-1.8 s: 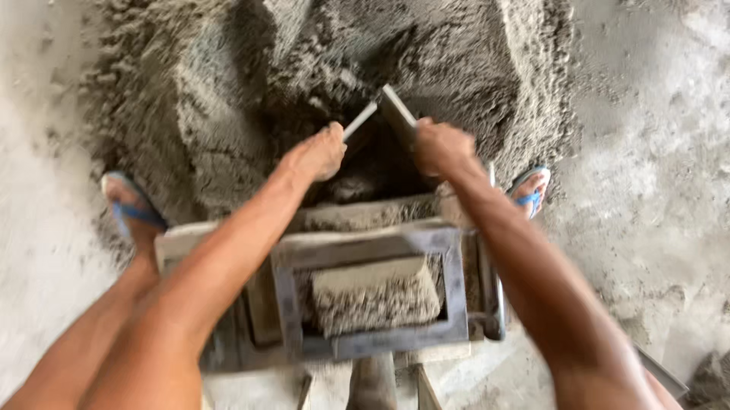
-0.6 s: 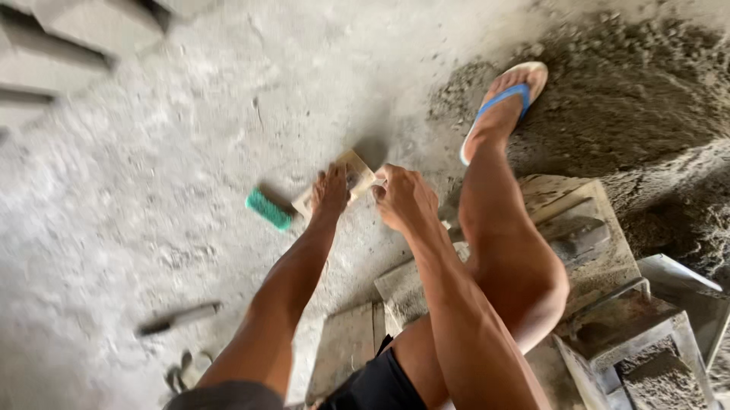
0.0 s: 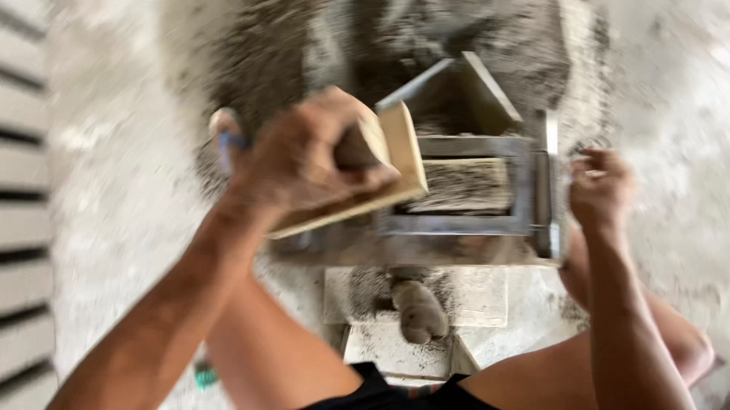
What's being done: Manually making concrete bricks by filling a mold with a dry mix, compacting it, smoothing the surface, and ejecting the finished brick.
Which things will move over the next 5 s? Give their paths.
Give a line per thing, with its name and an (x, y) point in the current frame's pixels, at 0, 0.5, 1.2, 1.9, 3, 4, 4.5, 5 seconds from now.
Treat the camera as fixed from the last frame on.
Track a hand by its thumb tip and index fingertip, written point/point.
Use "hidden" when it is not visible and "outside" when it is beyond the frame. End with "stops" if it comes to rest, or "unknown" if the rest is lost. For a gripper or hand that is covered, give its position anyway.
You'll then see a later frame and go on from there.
wooden tamper block with handle: (354, 171) (507, 162) (477, 192) (435, 188) (462, 183) (198, 202) (194, 234) (137, 301)
steel pipe: (550, 188) (544, 179) outside (480, 231) (562, 236) (512, 195) stops
left hand: (390, 182)/(369, 139) (526, 200)/(503, 157) (492, 218)/(487, 162) (418, 218)/(406, 160) (469, 215)/(450, 152) (251, 189)/(220, 136) (236, 229)/(208, 213) (267, 140)/(275, 125)
right hand: (581, 167)/(580, 158) (549, 176)/(550, 174) outside/(700, 112) (473, 194)/(463, 223) (544, 195)/(529, 232) (271, 191)/(223, 150) (237, 228)/(234, 212) (339, 193)/(321, 160)

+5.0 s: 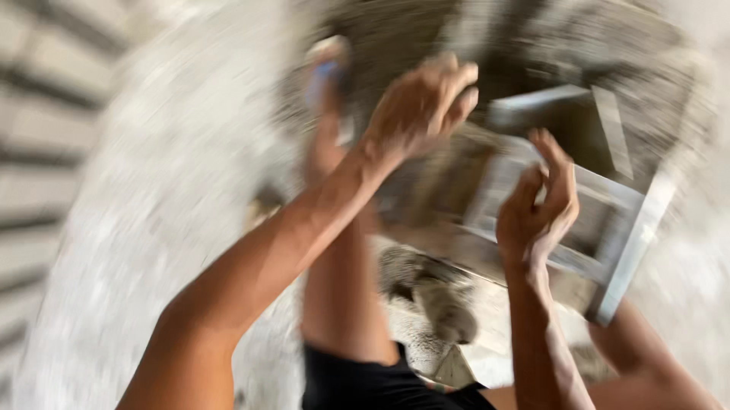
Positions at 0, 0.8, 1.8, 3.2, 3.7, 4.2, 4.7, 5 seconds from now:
ridged aluminum scraper: hidden hidden outside (542, 140) (590, 129) (607, 240) (624, 227) outside
left hand: (476, 97)/(476, 84) outside (700, 162)/(681, 150) (502, 61)/(504, 66) (524, 62)/(528, 61) (507, 157)/(517, 149) (581, 227)/(580, 186) (670, 256)/(699, 220)
right hand: (542, 176)/(537, 138) outside outside (556, 130)/(538, 126) (610, 112)/(586, 99) (612, 259)/(622, 258) (629, 244)/(631, 246) outside

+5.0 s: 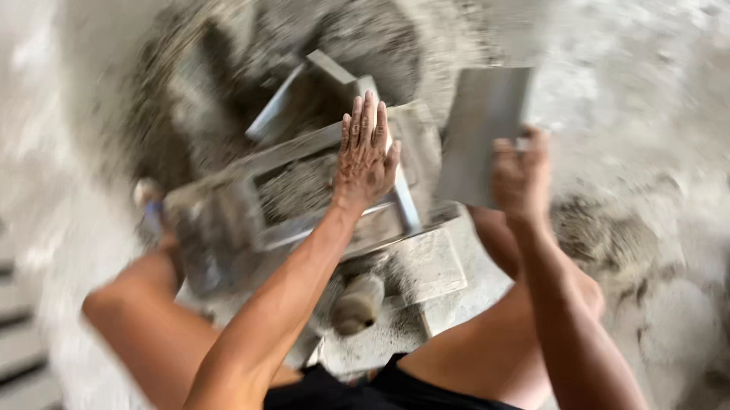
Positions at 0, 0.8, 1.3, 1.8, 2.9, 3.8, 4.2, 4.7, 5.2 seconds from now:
ridged aluminum scraper: (485, 137) (538, 276) (687, 244) (461, 169) (312, 182) (382, 146) (312, 172) (325, 186) (374, 148)
left hand: (399, 149)/(383, 109) (617, 224)/(601, 211) (633, 185)/(627, 169) (308, 161)/(309, 135) (233, 192)/(233, 164) (232, 190)/(229, 162) (136, 228)/(133, 194) (244, 201)/(237, 172) (249, 200)/(244, 169)
right hand: (507, 148)/(515, 135) (534, 276)/(536, 293) (672, 252)/(687, 261) (450, 196)/(472, 196) (310, 189)/(337, 145) (390, 147)/(403, 136) (307, 180)/(327, 169) (325, 189)/(355, 146) (380, 157)/(393, 139)

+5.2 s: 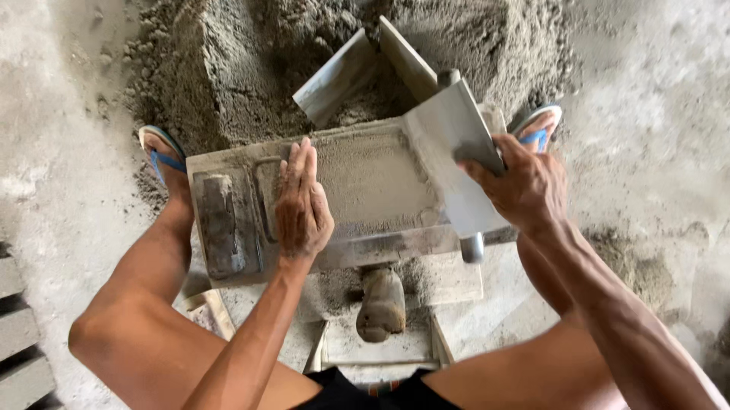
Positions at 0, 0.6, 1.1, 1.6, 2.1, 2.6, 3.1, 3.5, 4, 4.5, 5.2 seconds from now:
steel pipe: (471, 245) (471, 245) (471, 245) (471, 245) (471, 245) (471, 245) (471, 245) (471, 245) (446, 178) (448, 181) (393, 248)
ridged aluminum scraper: (459, 157) (430, 164) (294, 199) (570, 198) (661, 303) (633, 285) stops
dark press plate with raised handle: (225, 223) (225, 223) (225, 223) (225, 223) (225, 223) (225, 223) (225, 223) (192, 232) (357, 198) (362, 195) (355, 206)
left hand: (315, 191)/(315, 153) (316, 188)/(310, 156) (261, 222)/(250, 188) (553, 176)/(546, 181) (651, 288)/(644, 277) (544, 214)/(545, 205) (225, 212)/(190, 224) (207, 221)/(175, 229) (373, 227)/(355, 190) (381, 218)/(366, 179) (356, 242)/(323, 171)
right hand: (468, 172)/(484, 154) (435, 181)/(452, 168) (284, 239)/(300, 225) (575, 233)/(583, 225) (649, 326)/(698, 318) (617, 245)/(620, 233) (318, 233)/(315, 221) (450, 227)/(445, 206) (473, 207)/(468, 208) (478, 205)/(474, 195) (382, 228)/(390, 221)

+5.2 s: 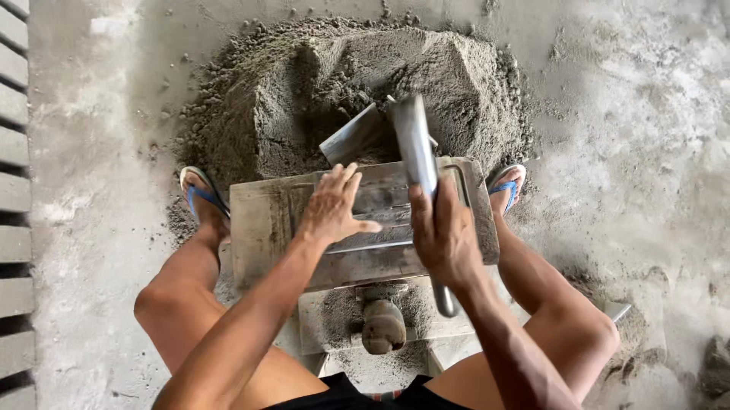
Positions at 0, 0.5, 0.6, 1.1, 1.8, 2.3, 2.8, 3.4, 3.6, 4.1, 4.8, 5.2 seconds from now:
steel pipe: (425, 203) (404, 223) (406, 236) (403, 224) (401, 230) (487, 231) (467, 203) stops
rectangular steel brick mold with handles: (382, 208) (382, 208) (382, 208) (382, 208) (382, 208) (382, 208) (380, 201) (385, 206) (370, 158) (400, 344) (390, 321) (383, 299)
dark press plate with raised handle: (382, 211) (368, 210) (371, 208) (370, 208) (376, 202) (381, 202) (380, 200) (385, 207) (370, 156) (400, 354) (404, 390) (401, 347)
left hand: (384, 235)/(360, 182) (364, 241)/(348, 192) (362, 234)/(352, 184) (362, 241)/(350, 190) (368, 238)/(350, 183) (305, 176)/(291, 181) (302, 180)/(291, 192) (301, 232)/(310, 235) (296, 129)/(297, 143) (319, 313)/(319, 325) (327, 308)/(326, 315) (403, 345)/(393, 328)
right hand: (416, 195)/(418, 199) (395, 208)/(396, 218) (384, 202)/(385, 226) (391, 196)/(392, 217) (387, 219)/(394, 239) (478, 200)/(477, 229) (475, 180)/(475, 183) (434, 143)/(424, 147) (444, 124)/(441, 135) (491, 298)/(482, 304) (450, 302)/(451, 310) (459, 340)/(452, 323)

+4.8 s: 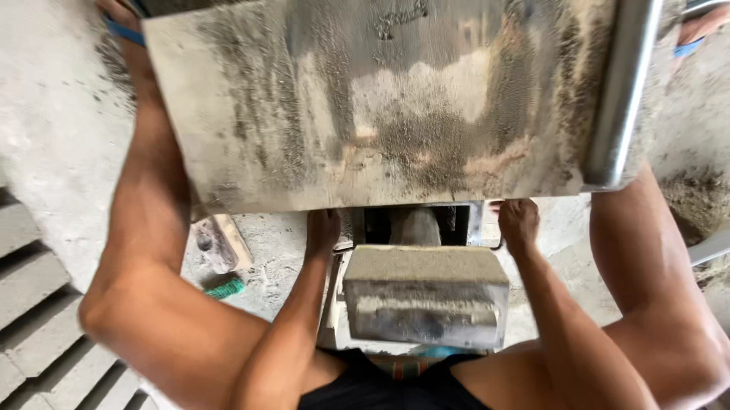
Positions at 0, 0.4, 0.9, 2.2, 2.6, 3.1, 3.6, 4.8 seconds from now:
dark press plate with raised handle: (424, 314) (428, 273) (423, 283) (199, 103) (196, 127) (196, 127) hidden hidden
molded gray concrete brick: (424, 273) (424, 273) (424, 273) (424, 273) (424, 273) (418, 289) hidden hidden
left hand: (336, 211)/(335, 217) (436, 331)/(423, 302) (457, 366)/(452, 314) (231, 113)/(141, 105) (304, 236)/(339, 234) (305, 245)/(348, 242) unknown
right hand: (501, 207)/(499, 214) (525, 336)/(520, 312) (513, 408)/(507, 377) (380, 240)/(363, 182) (569, 268)/(531, 241) (516, 260)/(465, 263) unknown

